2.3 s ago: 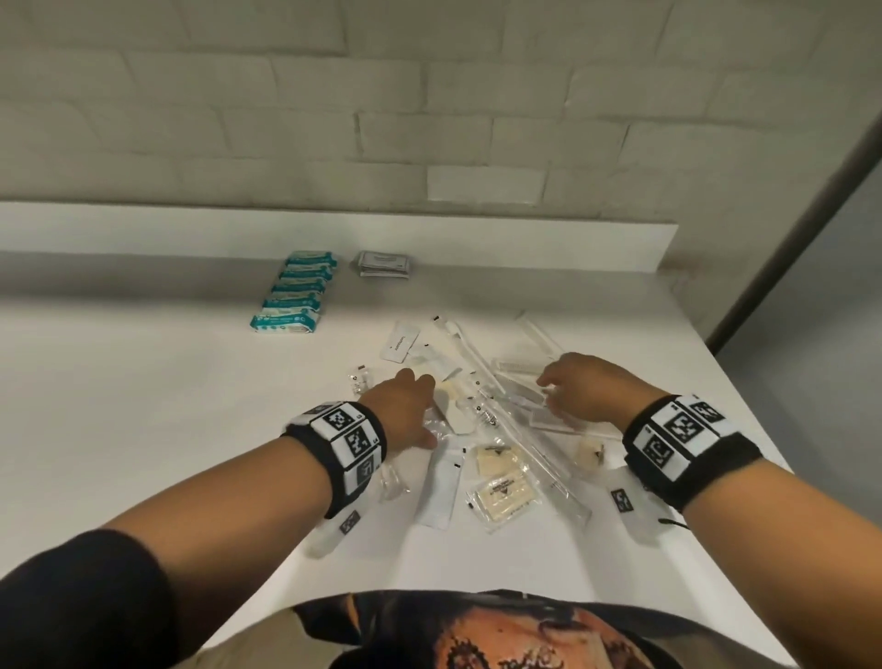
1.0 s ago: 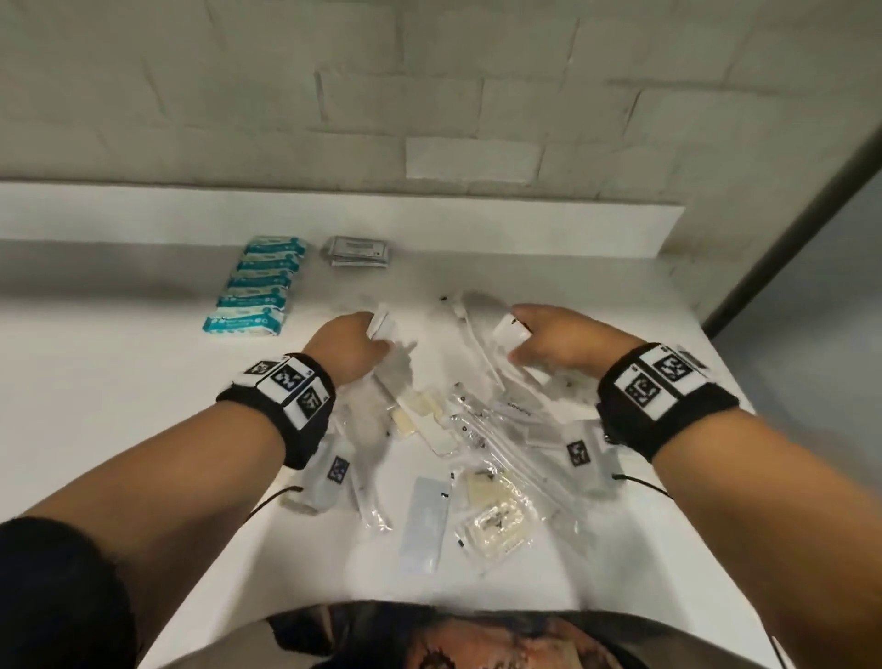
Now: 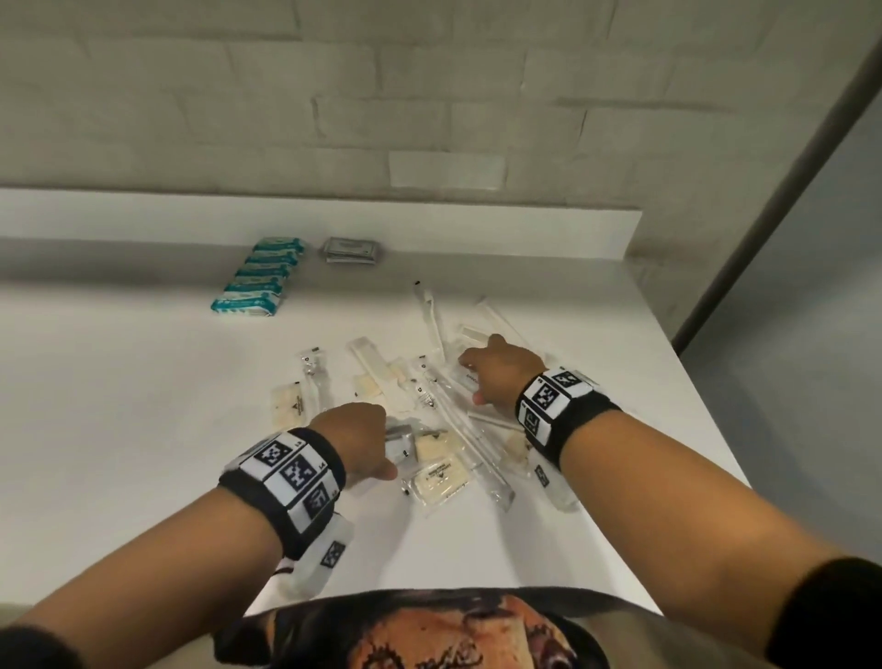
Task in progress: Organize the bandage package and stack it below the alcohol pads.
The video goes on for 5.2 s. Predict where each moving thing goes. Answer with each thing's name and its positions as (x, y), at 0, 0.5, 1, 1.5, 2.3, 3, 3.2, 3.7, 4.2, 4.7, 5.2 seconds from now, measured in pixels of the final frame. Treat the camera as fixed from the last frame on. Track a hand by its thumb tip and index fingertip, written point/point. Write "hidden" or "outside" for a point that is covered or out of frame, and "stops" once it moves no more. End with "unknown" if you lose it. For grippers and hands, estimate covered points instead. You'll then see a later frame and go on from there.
stack of white alcohol pad sachets: (398, 443) (400, 444) (399, 446) (401, 444) (326, 404) (314, 347) (301, 314) (282, 296) (273, 298) (293, 301) (287, 303)
long clear cotton swab packet: (466, 439) (466, 439) (466, 439) (466, 439) (461, 400) hidden hidden hidden hidden hidden hidden
left hand: (396, 467)/(378, 438) (397, 468)/(382, 448) (398, 468)/(382, 445) (398, 467)/(382, 447) (331, 421)/(335, 412) (318, 324)/(350, 328) (319, 324)/(340, 305) (301, 303)/(312, 295) (294, 312)/(292, 306) (287, 312)/(313, 284) (302, 314)/(310, 284)
right hand: (480, 391)/(466, 360) (487, 394)/(488, 391) (501, 381)/(495, 377) (579, 392)/(553, 367) (471, 409)/(480, 395) (375, 339)/(340, 299) (329, 324)/(327, 281) (341, 309)/(345, 296) (371, 295)/(380, 299) (345, 285)/(352, 289) (308, 296)/(311, 288)

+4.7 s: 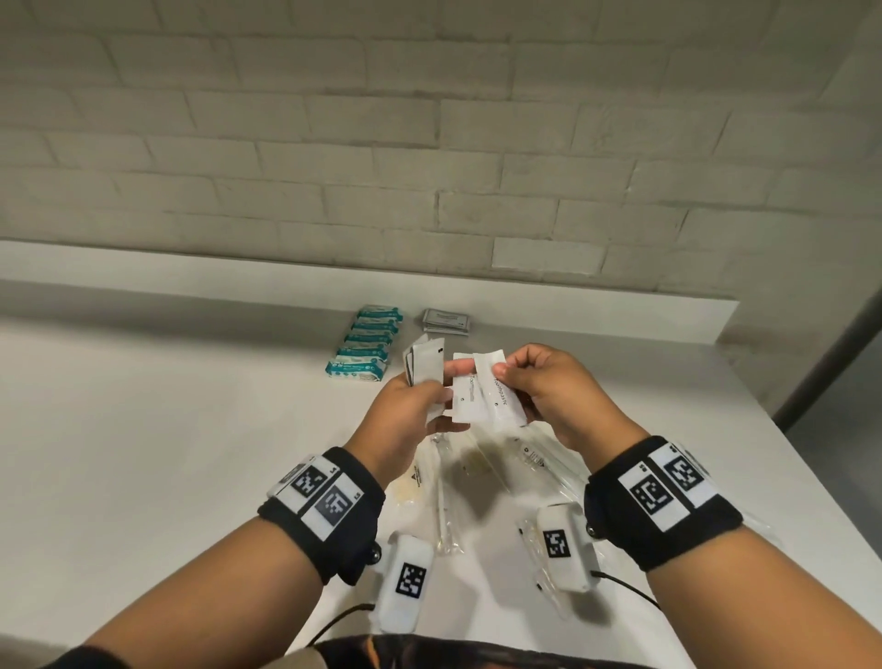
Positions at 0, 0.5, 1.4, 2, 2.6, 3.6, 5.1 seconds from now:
stack of white alcohol pad sachets: (452, 379) (444, 380) (386, 351) (413, 362) (480, 347) (492, 365) (502, 416)
left hand: (446, 390)/(477, 367) (461, 393)/(463, 364) (422, 367)/(421, 347) (428, 362)/(445, 356) (444, 356)/(459, 343) (426, 357)/(455, 352) (478, 428)/(479, 421)
right hand: (495, 367)/(505, 372) (461, 375)/(463, 367) (492, 379)/(479, 363) (468, 369)/(467, 359) (477, 341)/(475, 342) (481, 344)/(476, 346) (509, 427)/(495, 413)

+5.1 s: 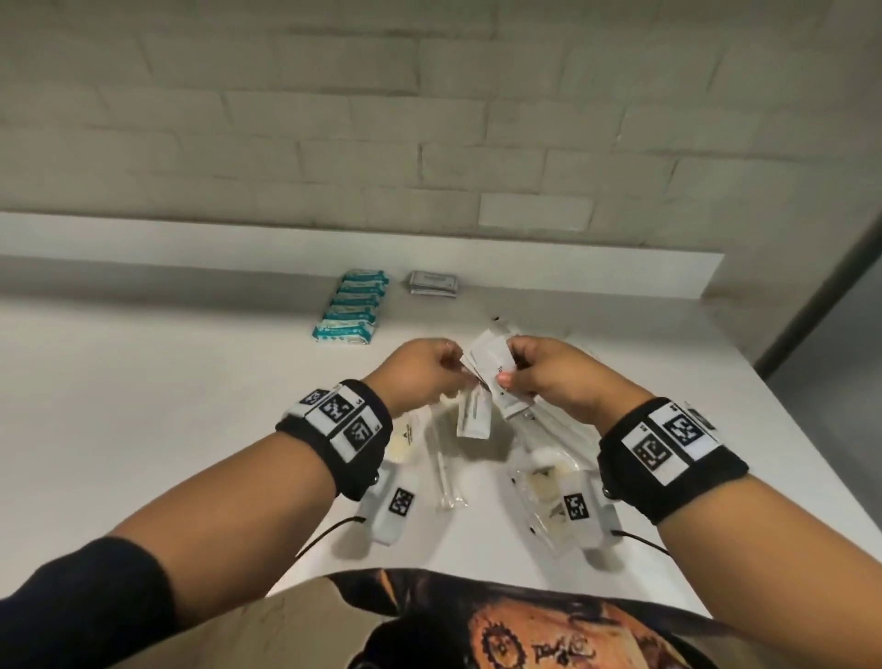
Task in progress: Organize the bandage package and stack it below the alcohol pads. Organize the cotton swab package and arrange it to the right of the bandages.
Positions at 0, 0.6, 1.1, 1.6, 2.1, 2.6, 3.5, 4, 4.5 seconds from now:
stack of white alcohol pad sachets: (493, 370) (451, 339) (444, 359) (418, 342) (409, 304) (439, 322) (433, 307) stops
left hand: (469, 383)/(471, 376) (459, 311)/(485, 318) (459, 352)/(472, 343) (436, 323)/(447, 324) (417, 278)/(428, 288) (431, 328)/(425, 321) (425, 321)/(423, 308) (433, 331)/(428, 308) (464, 397)/(474, 376)
right hand: (500, 381)/(486, 367) (447, 335)/(462, 288) (439, 396)/(410, 278) (408, 387)/(393, 271) (417, 314)/(417, 312) (439, 317)/(446, 326) (442, 323)/(441, 306) (487, 316)/(485, 290) (553, 392)/(545, 372)

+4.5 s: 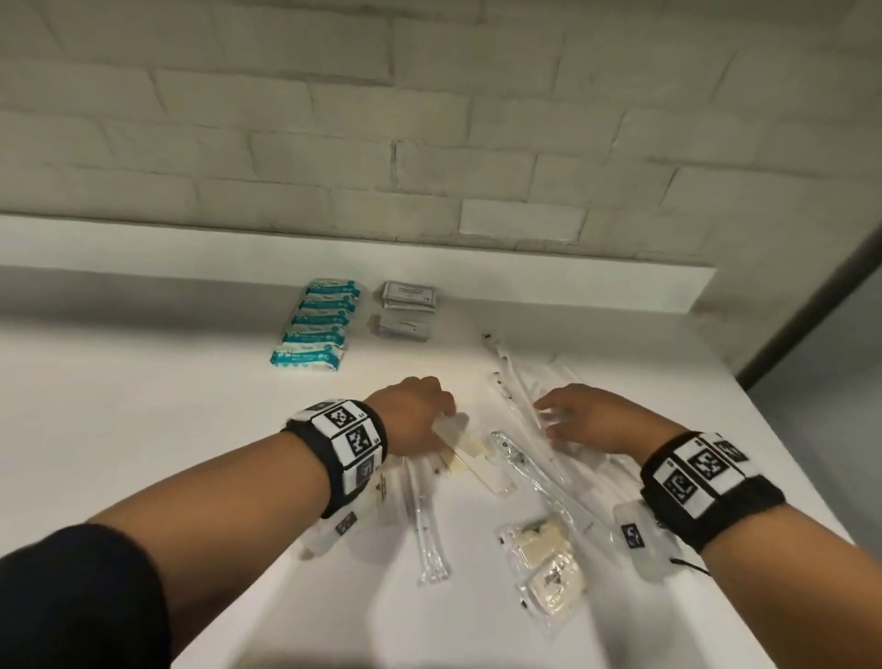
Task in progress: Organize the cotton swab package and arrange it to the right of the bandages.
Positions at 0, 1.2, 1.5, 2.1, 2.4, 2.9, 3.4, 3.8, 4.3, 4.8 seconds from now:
beige bandage packet: (555, 586) (555, 586) (555, 586) (555, 586) (555, 586) (555, 586) (555, 586) (555, 586) (557, 573) (654, 496)
beige bandage packet: (537, 542) (537, 542) (537, 542) (537, 542) (537, 542) (537, 542) (531, 540) (525, 512) hidden hidden
beige bandage packet: hidden hidden hidden (381, 472) (379, 470) (395, 431) (395, 421) (453, 443) (529, 472) (612, 505)
beige bandage packet: (464, 451) (464, 451) (464, 451) (464, 451) (464, 451) (464, 451) (464, 451) (472, 455) (481, 460) hidden
left hand: (445, 440)/(455, 412) (393, 472)/(366, 442) (400, 500)/(392, 452) (397, 499)/(356, 467) (401, 495)/(359, 481) (395, 458)/(383, 442) (410, 456)/(398, 433) (482, 475)/(462, 437) (483, 477)/(459, 452) (619, 522)/(627, 519)
right hand: (544, 432)/(533, 406) (540, 439)/(513, 401) (537, 442)/(518, 428) (485, 449)/(473, 436) (491, 502)/(479, 472) (548, 475)/(550, 464) (548, 547)/(537, 520) (559, 523)/(544, 510) (617, 598)/(590, 569) (686, 528)/(670, 500)

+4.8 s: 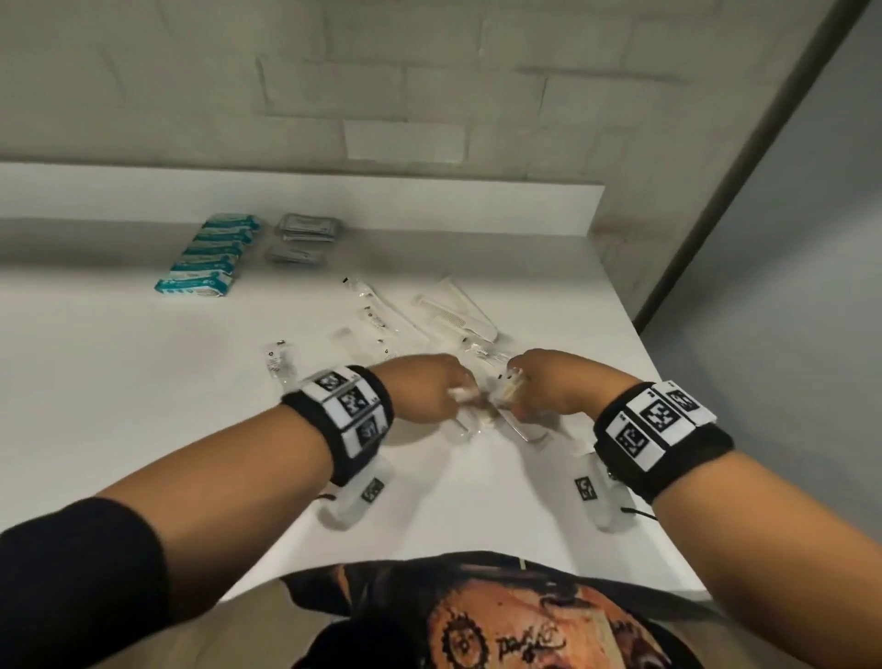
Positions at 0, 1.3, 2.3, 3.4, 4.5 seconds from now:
beige bandage packet: (509, 388) (434, 300) (217, 265) (247, 325) hidden
beige bandage packet: hidden hidden hidden (152, 287) (184, 299)
beige bandage packet: (466, 396) (382, 313) (160, 253) (124, 306) (153, 282)
left hand: (452, 401)/(466, 401) (413, 281)/(431, 282) (203, 270)/(208, 242) (152, 291)/(166, 280) (182, 294)/(186, 277)
right hand: (517, 406)/(513, 386) (429, 291)/(442, 286) (235, 246)/(216, 229) (236, 294)/(241, 299) (192, 274)/(198, 274)

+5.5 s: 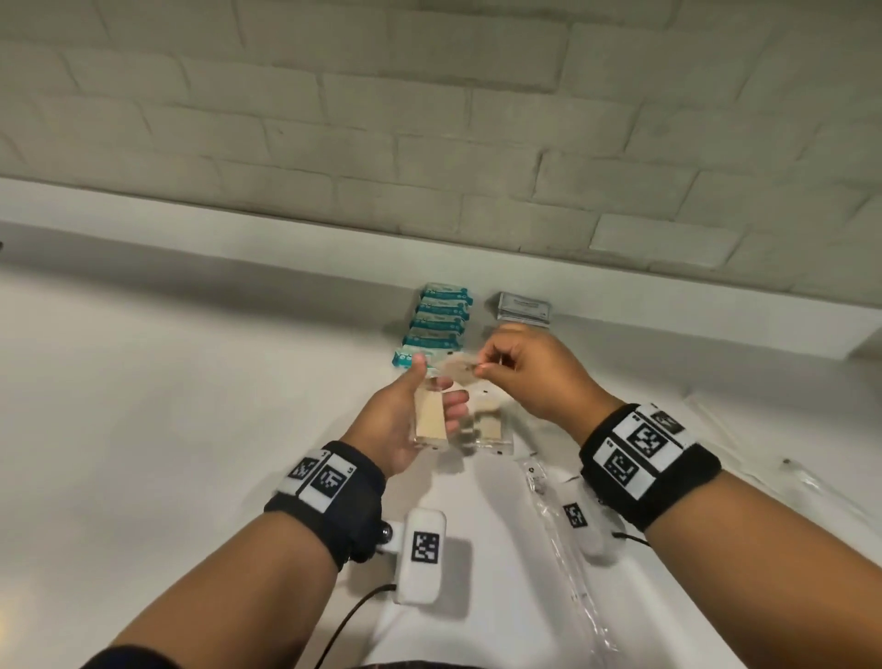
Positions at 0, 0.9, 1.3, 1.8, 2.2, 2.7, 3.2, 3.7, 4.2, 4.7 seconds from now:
beige bandage packet: (462, 370) (493, 407) (488, 424) (488, 424) (488, 424) hidden hidden hidden hidden hidden
beige bandage packet: (430, 415) (420, 411) (404, 389) (425, 371) (426, 363) (440, 367) (412, 398) (461, 389) (474, 373) (470, 360)
beige bandage packet: hidden hidden (441, 378) (480, 353) (486, 367) (466, 417) (490, 404) (490, 421) stops
left hand: (432, 359)/(455, 380) (416, 394)/(419, 374) (436, 376)/(437, 360) (464, 372)/(462, 359) (463, 366)/(455, 352) (475, 377)/(475, 374) (406, 364)/(441, 369) (451, 391)/(453, 370) (450, 371)/(455, 379) (458, 366)/(457, 366)
right hand: (473, 368)/(480, 370) (497, 376)/(494, 377) (455, 378)/(458, 375) (485, 372)/(496, 357) (492, 375)/(502, 348) (478, 387)/(476, 381) (493, 373)/(493, 376) (464, 372)/(466, 371) (486, 357)/(490, 357) (488, 369)/(495, 352)

